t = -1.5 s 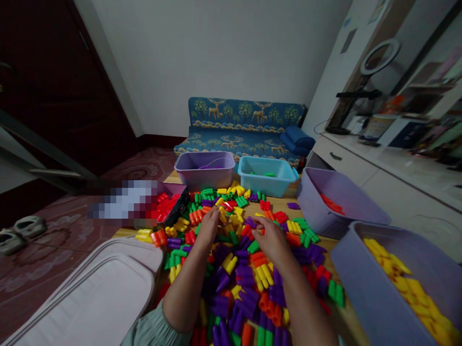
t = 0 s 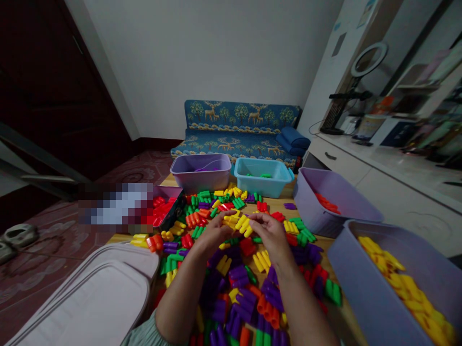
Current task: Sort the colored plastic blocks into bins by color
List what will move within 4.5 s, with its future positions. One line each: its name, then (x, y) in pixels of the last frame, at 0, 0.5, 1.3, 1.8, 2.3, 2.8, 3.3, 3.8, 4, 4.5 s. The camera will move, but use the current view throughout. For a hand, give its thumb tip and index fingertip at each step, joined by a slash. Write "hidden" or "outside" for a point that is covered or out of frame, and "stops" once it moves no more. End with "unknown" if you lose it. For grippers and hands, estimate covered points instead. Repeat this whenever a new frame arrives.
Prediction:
bunch of yellow blocks: (239, 223) (240, 225) (240, 228) (244, 226) (272, 217) (376, 227) (325, 216) (371, 224) hidden hidden
left hand: (234, 230)/(237, 213) (237, 234)/(243, 212) (237, 234)/(242, 216) (243, 226)/(244, 214) (244, 224)/(243, 214) (244, 224)/(241, 215) (258, 217)/(254, 207) (364, 234)/(371, 216) (384, 237)/(387, 216) (227, 231)/(233, 222)
right hand: (249, 223)/(247, 220) (237, 229)/(239, 217) (238, 233)/(234, 222) (238, 229)/(241, 218) (271, 214)/(272, 214) (383, 229)/(374, 220) (327, 216)/(325, 211) unknown

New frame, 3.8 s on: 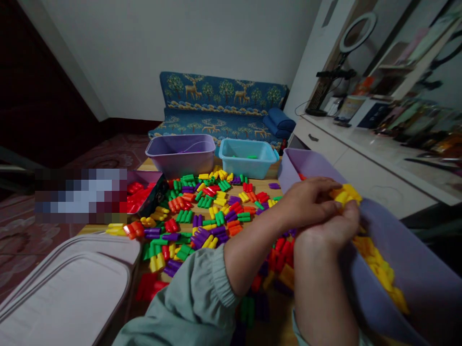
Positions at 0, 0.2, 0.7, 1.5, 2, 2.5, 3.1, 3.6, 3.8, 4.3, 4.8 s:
bunch of yellow blocks: hidden hidden hidden hidden (231, 205) (225, 210) (236, 202) (222, 203) (222, 203) (232, 203) (328, 201)
left hand: (339, 205)/(347, 188) (356, 206)/(360, 188) (213, 212)/(219, 203) (219, 225)/(217, 209) (217, 215)/(215, 209) (218, 213)/(214, 210) (211, 249)/(214, 244) (217, 205)/(214, 210) (219, 203)/(223, 207) (236, 209)/(238, 205) (324, 194)/(328, 192)

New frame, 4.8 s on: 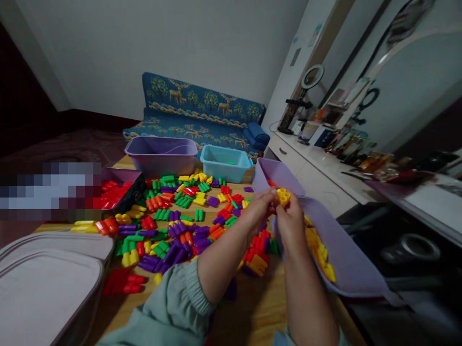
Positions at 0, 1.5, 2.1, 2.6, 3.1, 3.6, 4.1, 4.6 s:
bunch of yellow blocks: hidden (195, 207) (205, 207) (205, 213) (211, 210) (200, 212) (196, 209) (201, 211)
left hand: (279, 191)/(282, 190) (191, 213)/(194, 205) (193, 214)/(196, 206) (197, 214)/(198, 204) (198, 218)/(203, 204) (205, 218)/(208, 203) (197, 209)/(199, 201) (201, 212)/(201, 204)
right hand: (276, 201)/(279, 189) (202, 206)/(200, 197) (212, 210)/(204, 200) (206, 217)/(203, 207) (206, 209)/(207, 201) (204, 210)/(200, 199) (245, 215)/(244, 201) (227, 214)/(223, 209)

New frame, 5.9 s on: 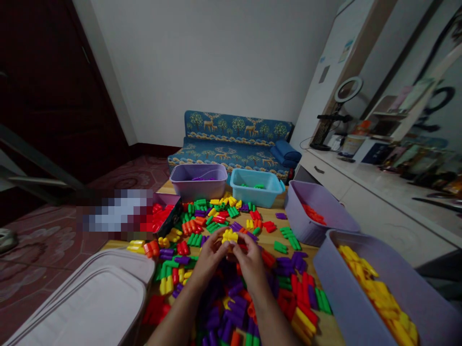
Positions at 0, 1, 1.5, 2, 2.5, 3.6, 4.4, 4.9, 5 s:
bunch of yellow blocks: (230, 236) (232, 238) (230, 242) (230, 242) (259, 248) hidden hidden hidden hidden
left hand: (229, 240)/(229, 229) (229, 239)/(231, 232) (223, 236)/(224, 235) (229, 237)/(228, 233) (253, 230)/(258, 225) (226, 256)/(227, 244) (224, 316)/(231, 273) (229, 273)/(230, 259) (228, 268)/(229, 259)
right hand: (231, 240)/(232, 235) (229, 245)/(236, 239) (239, 240)/(239, 237) (228, 248)/(233, 233) (264, 249)/(265, 241) (285, 299)/(284, 270) (251, 266)/(246, 252) (244, 251)/(237, 241) (245, 250)/(241, 245)

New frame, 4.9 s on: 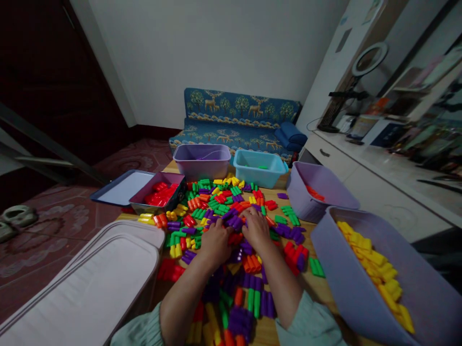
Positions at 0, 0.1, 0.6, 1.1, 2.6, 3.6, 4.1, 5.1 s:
left hand: (232, 243)/(233, 231) (231, 238)/(232, 232) (228, 228)/(230, 226) (225, 242)/(235, 231) (227, 222)/(225, 218) (224, 214)/(235, 216) (236, 225)/(239, 216) (237, 225)/(237, 219)
right hand: (246, 226)/(240, 217) (248, 224)/(244, 220) (243, 224)/(244, 230) (246, 234)/(242, 225) (257, 269)/(251, 250) (242, 221)/(242, 218) (236, 230)/(238, 218) (234, 230)/(236, 218)

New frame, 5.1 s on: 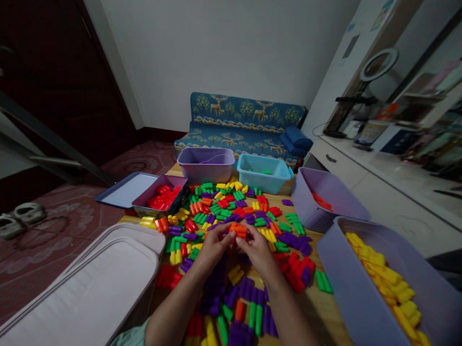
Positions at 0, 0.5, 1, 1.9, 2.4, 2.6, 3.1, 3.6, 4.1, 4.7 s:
bunch of orange blocks: (238, 231) (248, 228) (317, 183) (318, 194) stops
bunch of orange blocks: hidden hidden hidden (206, 202) (222, 213) (233, 217) (235, 222) (238, 218) (240, 225) (243, 221)
left hand: (239, 233)/(239, 226) (245, 229)/(242, 217) (305, 166)/(313, 170) (210, 210)/(203, 197) (223, 215)/(222, 209) (230, 217)/(232, 213) (233, 227)/(236, 211) (233, 216)/(234, 209) (240, 222)/(241, 211) (243, 222)/(243, 210)
right hand: (237, 237)/(239, 225) (244, 232)/(247, 221) (315, 184)/(316, 183) (244, 222)/(243, 221) (244, 223)/(244, 221) (242, 224)/(244, 216) (240, 227)/(241, 212) (252, 216)/(249, 210) (241, 221)/(240, 217) (241, 223)/(243, 219)

